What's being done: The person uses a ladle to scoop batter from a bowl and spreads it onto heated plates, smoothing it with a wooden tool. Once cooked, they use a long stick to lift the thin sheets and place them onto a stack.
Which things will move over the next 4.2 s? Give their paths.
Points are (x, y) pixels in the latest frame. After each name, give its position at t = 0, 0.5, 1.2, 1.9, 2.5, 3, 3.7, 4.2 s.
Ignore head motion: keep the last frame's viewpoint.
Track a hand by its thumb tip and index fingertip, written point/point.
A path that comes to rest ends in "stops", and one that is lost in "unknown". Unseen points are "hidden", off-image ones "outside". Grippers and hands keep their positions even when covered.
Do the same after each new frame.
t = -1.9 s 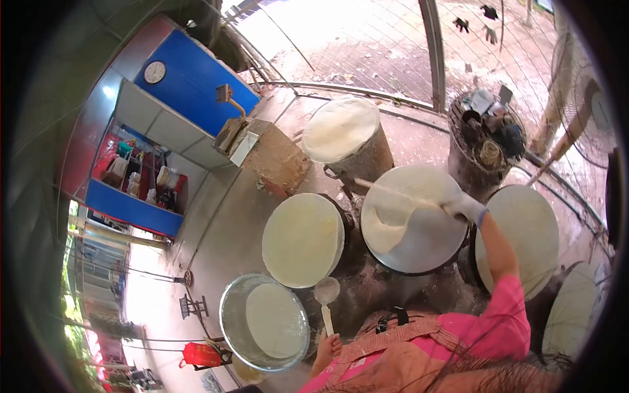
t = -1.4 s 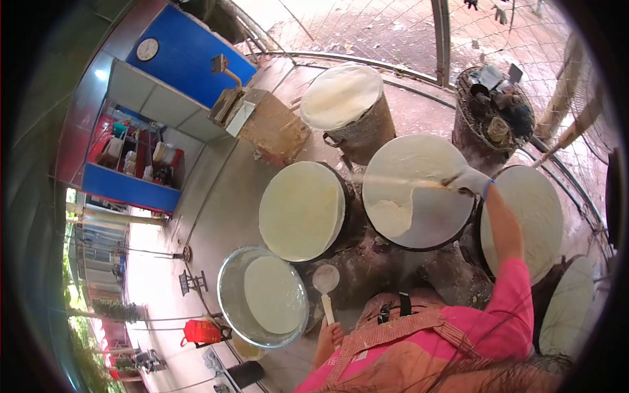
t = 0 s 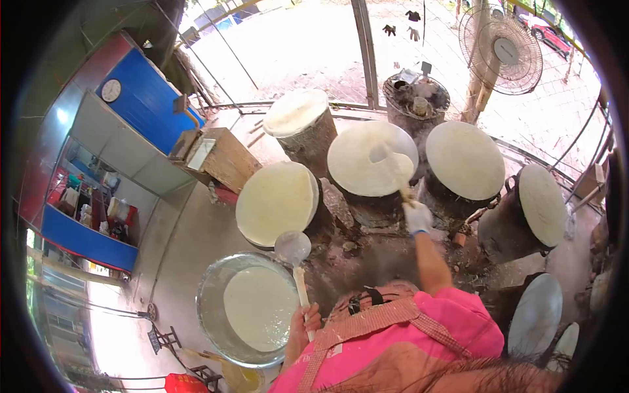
metal ladle with wooden handle: (299, 276) (319, 264) (344, 249) (323, 254) (336, 189) (356, 181) (324, 277) (259, 327)
long flat wooden spreading stick: (399, 179) (374, 195) (407, 139) (405, 166) (403, 163) (390, 179) (376, 222) (291, 278)
left hand: (306, 306)/(306, 304) (320, 292)/(321, 289) (347, 270)/(343, 280) (323, 277)/(318, 285) (337, 199)/(333, 204) (358, 189)/(356, 198) (324, 285)/(329, 278) (269, 341)/(265, 333)
right hand: (405, 206)/(408, 207) (401, 212)/(405, 210) (413, 159)/(414, 161) (421, 192)/(421, 190) (426, 183)/(430, 185) (413, 210)/(416, 208) (418, 236)/(420, 229) (329, 271)/(333, 263)

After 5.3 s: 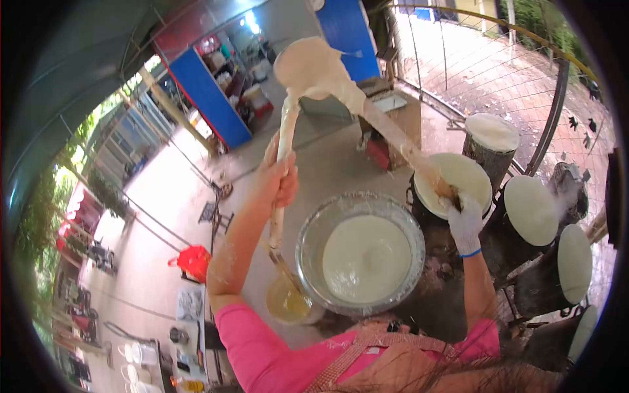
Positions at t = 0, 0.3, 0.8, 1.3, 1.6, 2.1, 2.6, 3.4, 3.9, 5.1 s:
metal ladle with wooden handle: (289, 123) (353, 224) (517, 322) hidden hidden hidden hidden (541, 368) (534, 363) (536, 354)
long flat wooden spreading stick: (398, 140) (409, 255) (499, 365) hidden hidden hidden hidden hidden hidden hidden
left hand: (297, 163)/(295, 150) (349, 224)/(339, 229) (514, 314)/(512, 315) unknown
right hand: (441, 204)/(449, 195) (432, 286)/(435, 284) outside unknown

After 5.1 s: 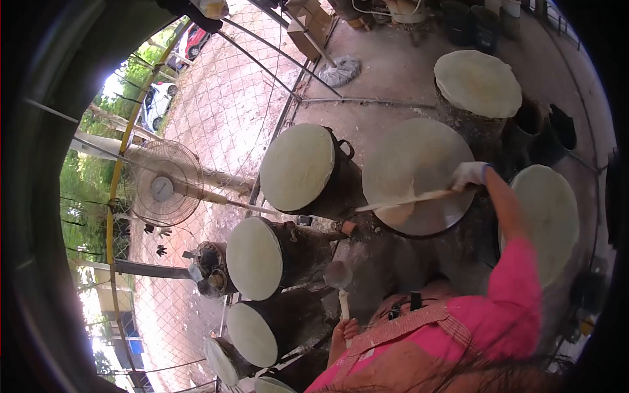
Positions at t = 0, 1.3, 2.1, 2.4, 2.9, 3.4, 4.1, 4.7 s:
metal ladle with wooden handle: (343, 298) (333, 316) (355, 297) (362, 304) (335, 305) (342, 283) (391, 223) (377, 286)
long flat wooden spreading stick: (411, 199) (415, 239) (433, 237) (460, 147) (443, 221) (447, 200) (428, 236) (424, 261)
left hand: (346, 319)/(344, 327) (329, 335)/(323, 343) (340, 327)/(335, 336) (359, 325)/(352, 332) (331, 320)/(325, 327) (338, 293)/(332, 302) (393, 236)/(391, 240) (371, 296)/(363, 309)
right hand: (463, 191)/(458, 188) (430, 264)/(435, 259) (454, 264)/(459, 258) (472, 180)/(473, 179) (453, 241)/(452, 238) (467, 224)/(470, 220) (440, 275)/(445, 274) (450, 304)/(461, 297)

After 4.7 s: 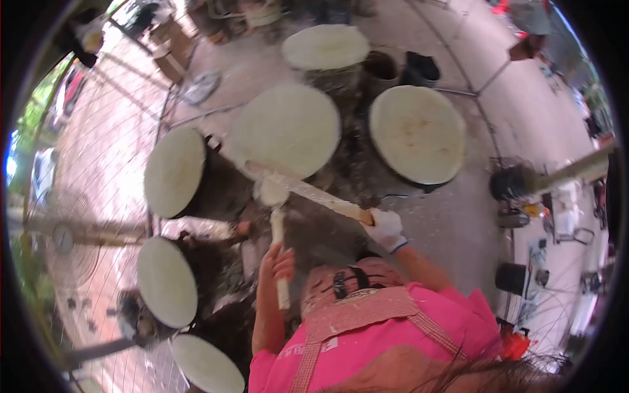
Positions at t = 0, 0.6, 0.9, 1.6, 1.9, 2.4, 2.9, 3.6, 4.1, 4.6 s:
metal ladle with wooden handle: (278, 228) (283, 257) (262, 259) (255, 236) (257, 236) (278, 332) (354, 379) (360, 385) outside outside
long flat wooden spreading stick: (314, 195) (392, 135) (375, 39) outside (371, 33) (194, 212) outside outside outside outside
thin round sheet with browned center: (417, 134) (419, 128) (425, 72) (316, 32) (323, 48) stops
left hand: (278, 242)/(277, 258) (283, 269)/(290, 266) (264, 273)/(265, 284) (260, 247)/(262, 247) (275, 276)/(285, 282) (285, 333)/(295, 337) (363, 369)/(370, 368) (367, 379)/(374, 375) outside outside
right hand: (364, 222)/(370, 211) (436, 153)/(442, 148) (438, 54)/(443, 47) (361, 19)/(364, 27) (323, 68)/(331, 71) (240, 190)/(237, 183) outside outside outside outside

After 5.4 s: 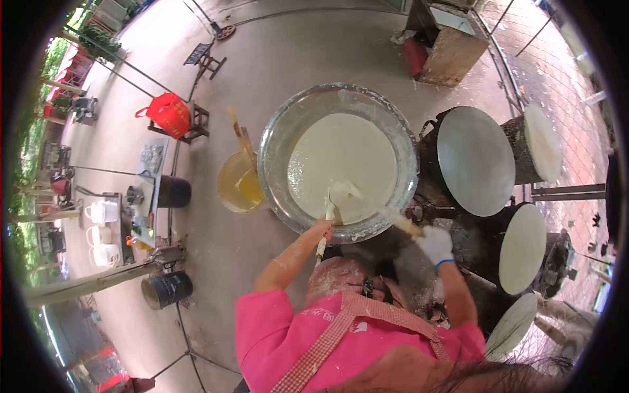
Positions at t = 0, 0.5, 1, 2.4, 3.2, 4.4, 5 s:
metal ladle with wooden handle: (329, 214) (335, 156) (338, 124) outside outside outside (342, 385)
long flat wooden spreading stick: (395, 218) (435, 180) (405, 179) outside outside outside outside
left hand: (333, 217)/(331, 219) (334, 182)/(321, 184) (320, 141)/(311, 144) outside outside outside (335, 377)/(338, 376)
right hand: (414, 238)/(425, 238) (448, 248)/(465, 243) (409, 241)/(412, 237) outside outside outside outside

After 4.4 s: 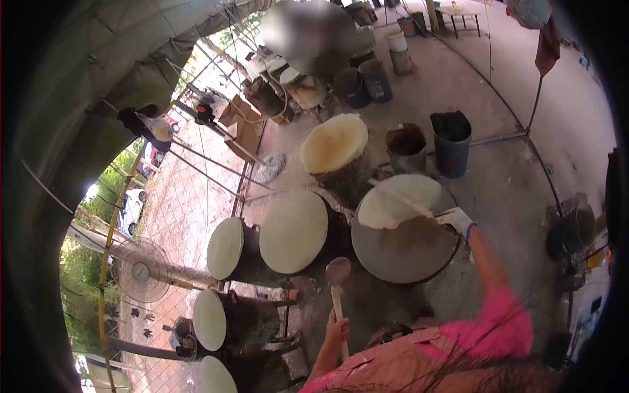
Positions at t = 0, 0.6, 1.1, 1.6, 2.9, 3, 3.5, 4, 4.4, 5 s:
metal ladle with wooden handle: (337, 298) (336, 331) (335, 341) (325, 349) (315, 349) (321, 347) (339, 338) (337, 343) (323, 349) (335, 304)
long flat wooden spreading stick: (408, 202) (398, 237) (412, 249) (447, 266) (431, 281) (435, 260) (421, 288) (424, 248) (418, 270) (447, 251)
left hand: (348, 321)/(338, 306) (345, 348)/(340, 354) (343, 354)/(340, 360) (330, 362)/(326, 368) (314, 367)/(309, 374) (317, 364)/(313, 371) (331, 356)/(324, 363) (336, 355)/(329, 362) (319, 359)/(312, 366) (333, 314)/(329, 321)
right hand: (439, 220)/(437, 219) (440, 240)/(437, 239) (453, 236)/(450, 237) (499, 271)/(494, 269) (435, 308)/(441, 305) (437, 293)/(442, 290) (439, 301)/(444, 299) (435, 261)/(436, 255) (432, 294)/(432, 293) (458, 277)/(462, 276)

